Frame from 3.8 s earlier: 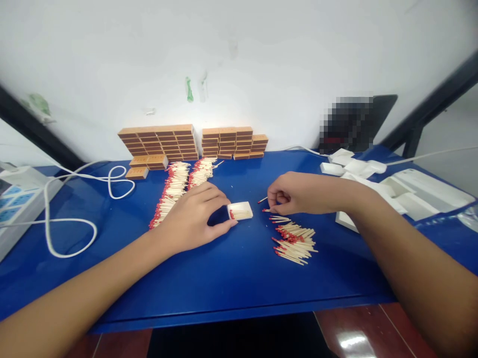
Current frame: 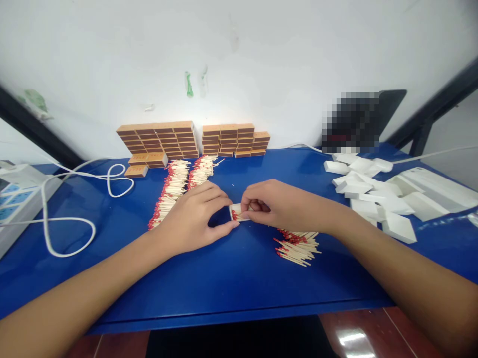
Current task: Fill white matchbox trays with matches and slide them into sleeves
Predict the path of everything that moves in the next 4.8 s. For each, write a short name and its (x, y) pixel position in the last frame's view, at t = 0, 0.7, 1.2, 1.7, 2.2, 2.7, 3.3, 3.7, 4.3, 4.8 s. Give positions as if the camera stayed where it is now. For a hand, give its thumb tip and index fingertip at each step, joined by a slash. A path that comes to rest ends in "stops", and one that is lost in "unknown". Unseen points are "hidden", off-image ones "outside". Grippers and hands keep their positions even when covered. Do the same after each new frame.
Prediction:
small pinch of red-tipped matches: (281, 220) (280, 220) (275, 217) (242, 215) (244, 216) (245, 214) (244, 215) (245, 215) (244, 214) hidden
right hand: (247, 215)/(248, 218) (283, 222)/(285, 223) (280, 221)/(289, 222) (246, 221)/(250, 221) (244, 214)/(252, 216) (242, 210)/(255, 216) (250, 220)/(259, 223) (252, 211)/(255, 214) (253, 216)/(259, 219) (299, 231)/(294, 222)

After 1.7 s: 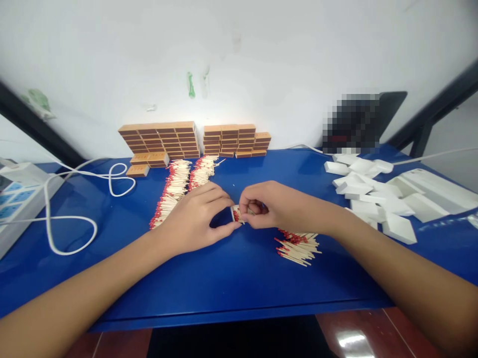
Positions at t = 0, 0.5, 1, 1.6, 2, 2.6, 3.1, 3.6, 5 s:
small pinch of red-tipped matches: hidden hidden hidden hidden hidden hidden hidden (285, 220) (273, 216)
right hand: (247, 221)/(252, 220) (246, 214)/(253, 216) (243, 210)/(256, 215) (251, 219)/(260, 222) (253, 210)/(256, 214) (254, 216)/(260, 219) (299, 231)/(295, 222) (290, 226)/(298, 225) (264, 208)/(265, 207)

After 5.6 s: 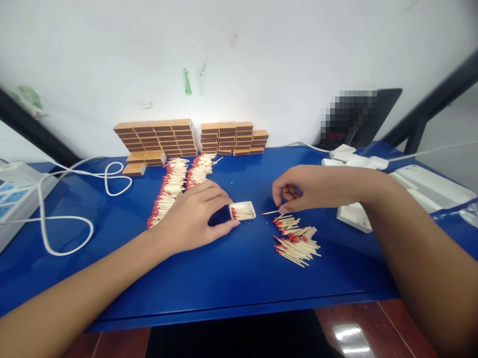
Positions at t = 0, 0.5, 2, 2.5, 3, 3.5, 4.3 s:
small pinch of red-tipped matches: (271, 213) (272, 212) (264, 204) (241, 209) hidden hidden hidden
right hand: (283, 214)/(284, 211) (288, 218)/(292, 220) (267, 207)/(274, 209) (244, 211)/(248, 213) (271, 218)/(273, 213) (288, 220)/(288, 215) (274, 216)/(280, 214)

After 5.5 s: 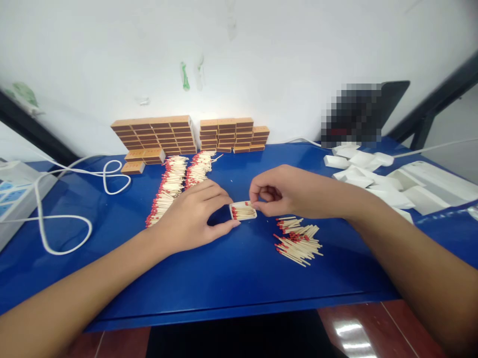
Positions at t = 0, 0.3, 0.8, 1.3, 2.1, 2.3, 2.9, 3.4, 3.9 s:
small pinch of red-tipped matches: (253, 205) (244, 209) hidden hidden hidden hidden hidden hidden hidden
small pinch of red-tipped matches: (288, 220) (288, 220) (288, 220) (287, 220) (254, 210) (244, 211) hidden hidden hidden
small pinch of red-tipped matches: hidden hidden hidden hidden hidden hidden (286, 220) (285, 217) (285, 209)
left hand: (238, 220)/(236, 209) (240, 223)/(238, 210) (238, 221)/(239, 198) (236, 218)/(236, 206) stops
right hand: (257, 211)/(261, 211) (246, 209)/(250, 208) (278, 211)/(280, 210) (294, 221)/(290, 221) (256, 217)/(260, 214) (245, 218)/(251, 217) (285, 218)/(286, 212) (294, 216)/(293, 221) (290, 210)/(289, 208)

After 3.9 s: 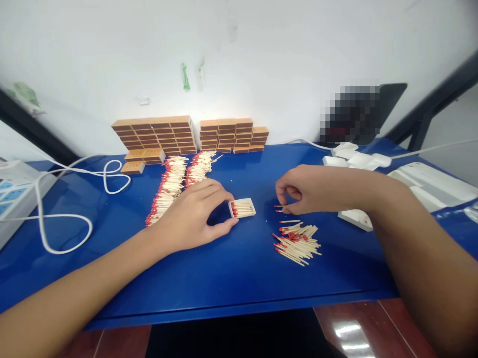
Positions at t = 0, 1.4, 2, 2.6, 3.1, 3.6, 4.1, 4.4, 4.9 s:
small pinch of red-tipped matches: (284, 209) (261, 209) (262, 210) (242, 207) hidden hidden hidden hidden hidden
right hand: (289, 210)/(288, 208) (271, 206)/(274, 209) (263, 213)/(268, 214) (247, 209)/(250, 210) (281, 212)/(279, 212) (293, 224)/(288, 218) (292, 228)/(287, 219) (289, 222)/(286, 218) (287, 219)/(295, 221)

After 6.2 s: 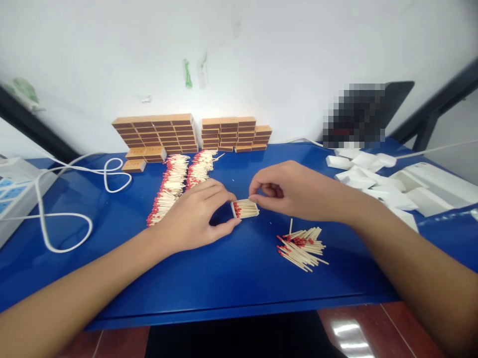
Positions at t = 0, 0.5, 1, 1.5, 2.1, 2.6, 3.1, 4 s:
red-tipped wooden match: (291, 228) (293, 229) (280, 220) (272, 219) (248, 208) stops
right hand: (256, 200)/(258, 204) (300, 235)/(295, 228) (288, 220)/(291, 219) (287, 222)/(290, 223) (256, 209)/(262, 210) (254, 202)/(257, 205) (253, 209)/(259, 212) (260, 210)/(264, 213)

